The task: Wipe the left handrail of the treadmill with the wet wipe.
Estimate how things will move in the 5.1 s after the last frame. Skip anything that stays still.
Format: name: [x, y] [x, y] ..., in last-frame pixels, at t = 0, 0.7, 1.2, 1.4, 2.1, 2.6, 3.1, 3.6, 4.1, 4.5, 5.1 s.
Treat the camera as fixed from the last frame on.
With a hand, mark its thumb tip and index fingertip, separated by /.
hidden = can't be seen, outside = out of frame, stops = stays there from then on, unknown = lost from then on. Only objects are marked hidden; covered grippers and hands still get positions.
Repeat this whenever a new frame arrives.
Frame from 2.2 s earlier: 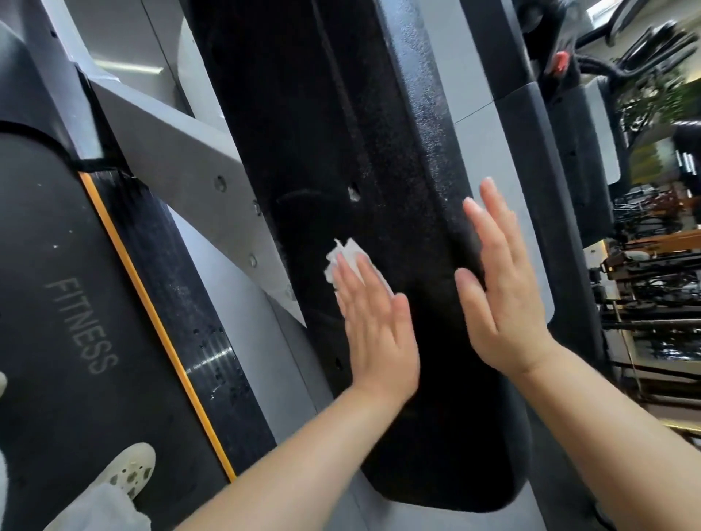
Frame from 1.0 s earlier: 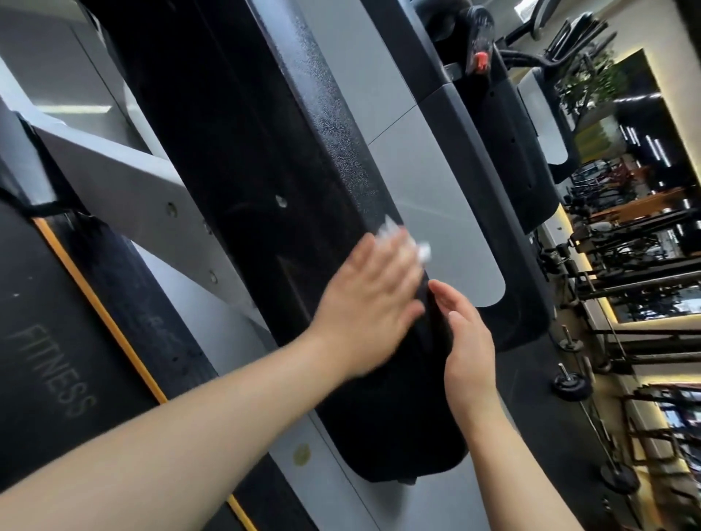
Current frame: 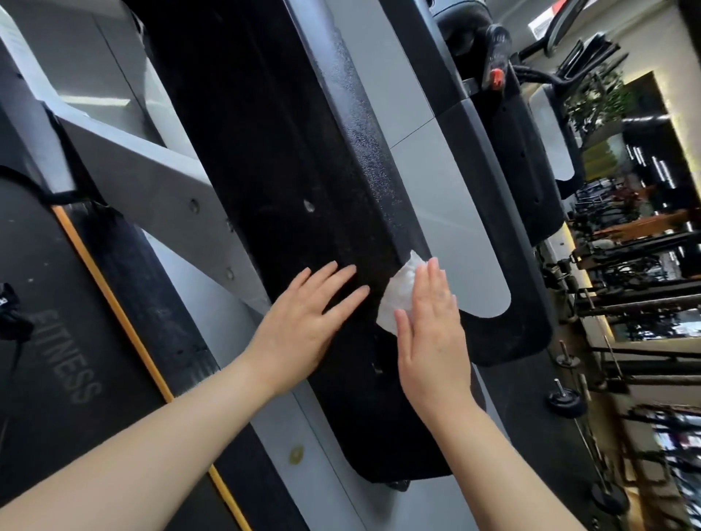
white wet wipe: [402, 291] [375, 273] [291, 309] [312, 302] [326, 331] [298, 227] [308, 125] [268, 36] outside outside [251, 98]
left hand: [327, 318]/[361, 279] [289, 305]/[291, 239] [258, 313]/[278, 252] [241, 316]/[261, 256] [226, 296]/[249, 235] [239, 240]/[252, 171] [247, 202]/[269, 125] [216, 181]/[249, 132] [182, 150]/[197, 89] [195, 151]/[213, 89] [257, 116]/[216, 59]
right hand: [402, 305]/[426, 262] [361, 308]/[360, 255] [284, 353]/[262, 306] [319, 362]/[280, 324] [342, 388]/[300, 346] [311, 282]/[288, 224] [320, 179]/[314, 121] [263, 113]/[251, 25] [237, 50]/outside [228, 32]/outside [274, 99]/[251, 88]

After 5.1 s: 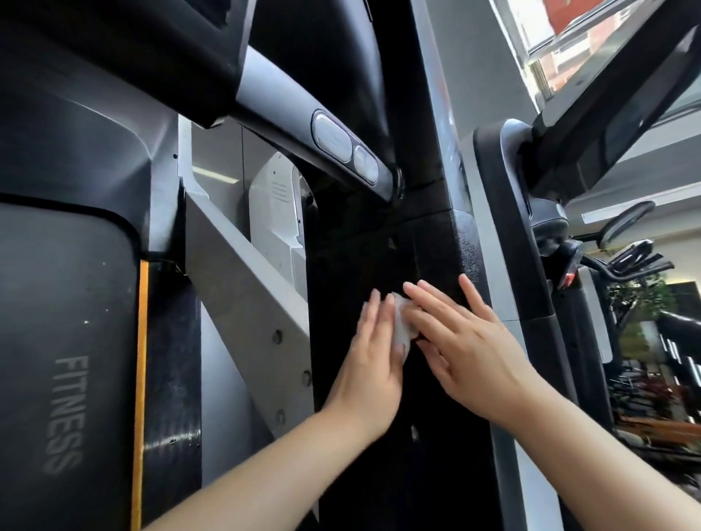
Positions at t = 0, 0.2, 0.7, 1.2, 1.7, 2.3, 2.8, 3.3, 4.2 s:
white wet wipe: [401, 322] [367, 339] [391, 329] [423, 247] [359, 256] [313, 253] [438, 211] [436, 174] [399, 94]
left hand: [399, 334]/[384, 283] [443, 354]/[407, 298] [427, 360]/[402, 313] [452, 289]/[434, 237] [383, 289]/[363, 246] [325, 247]/[307, 237] [467, 251]/[433, 200] [460, 198]/[426, 157] [409, 117]/[394, 79]
right hand: [425, 336]/[402, 310] [449, 309]/[440, 284] [462, 302]/[459, 260] [476, 295]/[460, 255] [447, 243]/[456, 195] [446, 244]/[456, 196] [472, 241]/[457, 200] [486, 239]/[475, 203] [454, 191]/[449, 162]

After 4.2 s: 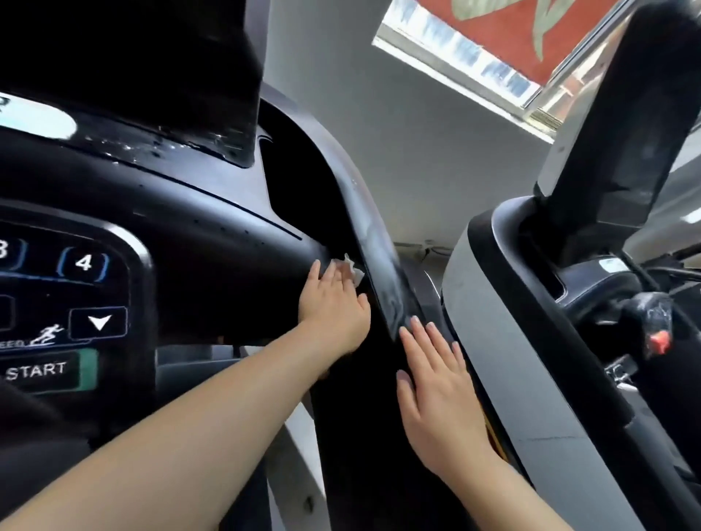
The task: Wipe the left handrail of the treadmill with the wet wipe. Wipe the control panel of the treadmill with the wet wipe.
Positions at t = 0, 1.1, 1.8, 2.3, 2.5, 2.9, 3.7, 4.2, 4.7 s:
white wet wipe: [346, 272] [307, 262] [326, 332] [328, 335] [325, 331] [311, 343] [253, 344] [176, 349] [197, 358]
left hand: [358, 290]/[341, 258] [274, 268]/[301, 264] [262, 263]/[307, 256] [268, 265]/[311, 254] [264, 289]/[308, 257] [271, 281]/[295, 250] [180, 294]/[160, 290] [180, 287]/[143, 289] [177, 287]/[142, 288]
right hand: [402, 367]/[400, 328] [315, 285]/[311, 251] [310, 334]/[332, 328] [340, 392]/[339, 375] [362, 364]/[342, 343] [302, 376]/[293, 354] [271, 386]/[261, 340] [177, 418]/[167, 347] [197, 393]/[189, 317]

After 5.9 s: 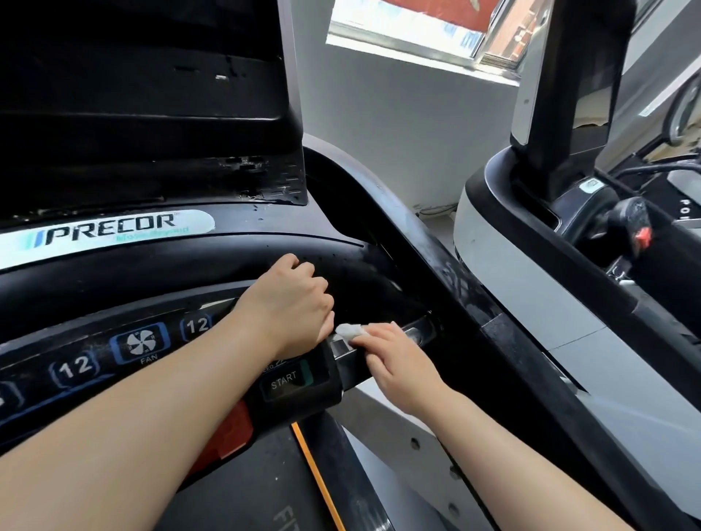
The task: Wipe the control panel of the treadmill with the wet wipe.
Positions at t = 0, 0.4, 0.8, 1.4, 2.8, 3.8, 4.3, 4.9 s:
white wet wipe: [350, 331] [387, 323] [404, 323] hidden [431, 322] [402, 247] [358, 233] [383, 250]
left hand: [336, 307]/[302, 316] [334, 307]/[300, 319] [335, 308]/[298, 321] [340, 306]/[316, 311] [340, 301]/[309, 312] [328, 262]/[340, 235] [307, 279]/[316, 233] [310, 275]/[318, 230]
right hand: [368, 349]/[346, 342] [396, 327]/[382, 323] [417, 333]/[398, 323] [388, 352]/[368, 338] [424, 354]/[435, 320] [412, 260]/[404, 243] [346, 254]/[349, 228] [374, 274]/[374, 247]

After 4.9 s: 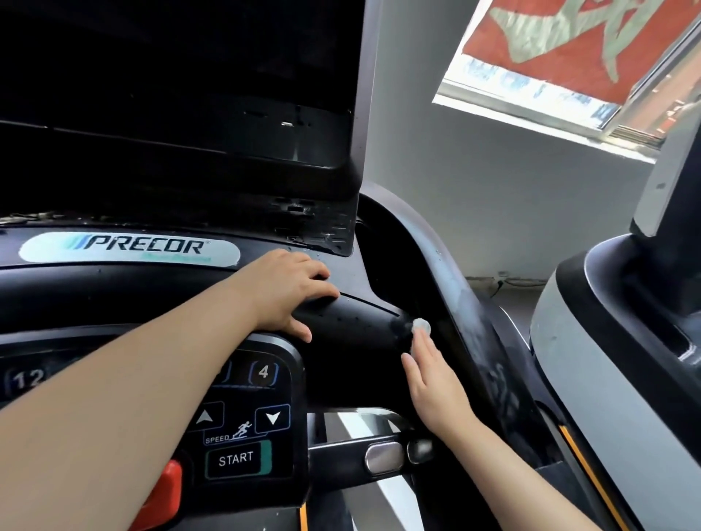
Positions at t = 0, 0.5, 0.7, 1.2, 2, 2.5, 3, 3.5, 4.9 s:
white wet wipe: [421, 326] [361, 291] hidden hidden hidden hidden hidden [406, 320] [354, 293]
left hand: [322, 336]/[347, 287] [317, 338]/[331, 274] [319, 336]/[330, 269] [337, 268]/[333, 236] [323, 274]/[311, 268] [321, 271]/[306, 263] [319, 275]/[302, 273] [343, 290]/[341, 260] [341, 293]/[337, 276]
right hand: [403, 351]/[412, 319] [350, 319]/[351, 284] [347, 270]/[346, 252] [358, 256]/[349, 231] [363, 238]/[340, 210] [368, 253]/[339, 226] [360, 304]/[350, 274] [394, 340]/[398, 307] [327, 329]/[342, 289]

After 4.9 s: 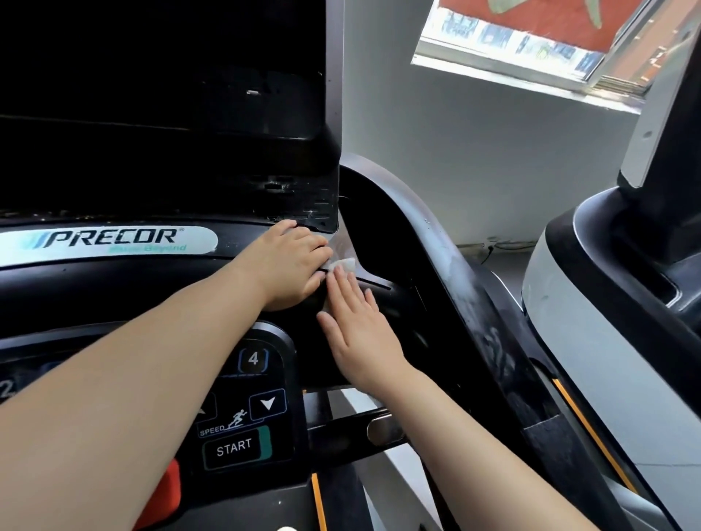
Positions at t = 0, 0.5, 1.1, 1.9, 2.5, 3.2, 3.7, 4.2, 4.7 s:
white wet wipe: [342, 269] [344, 295] [349, 342] [324, 355] [317, 365] [353, 387] [356, 390] [342, 394] [387, 391]
left hand: [328, 270]/[324, 254] [322, 264]/[316, 254] [316, 268]/[309, 260] [320, 266]/[316, 250] [323, 269]/[320, 246] [321, 269]/[316, 250] [321, 269]/[313, 251] stops
right hand: [318, 309]/[329, 267] [356, 355]/[338, 307] [390, 353]/[353, 338] [370, 360]/[327, 351] [359, 366]/[323, 359] [385, 378]/[366, 377] [367, 374]/[351, 394] [357, 382]/[337, 398] [408, 385]/[391, 394]

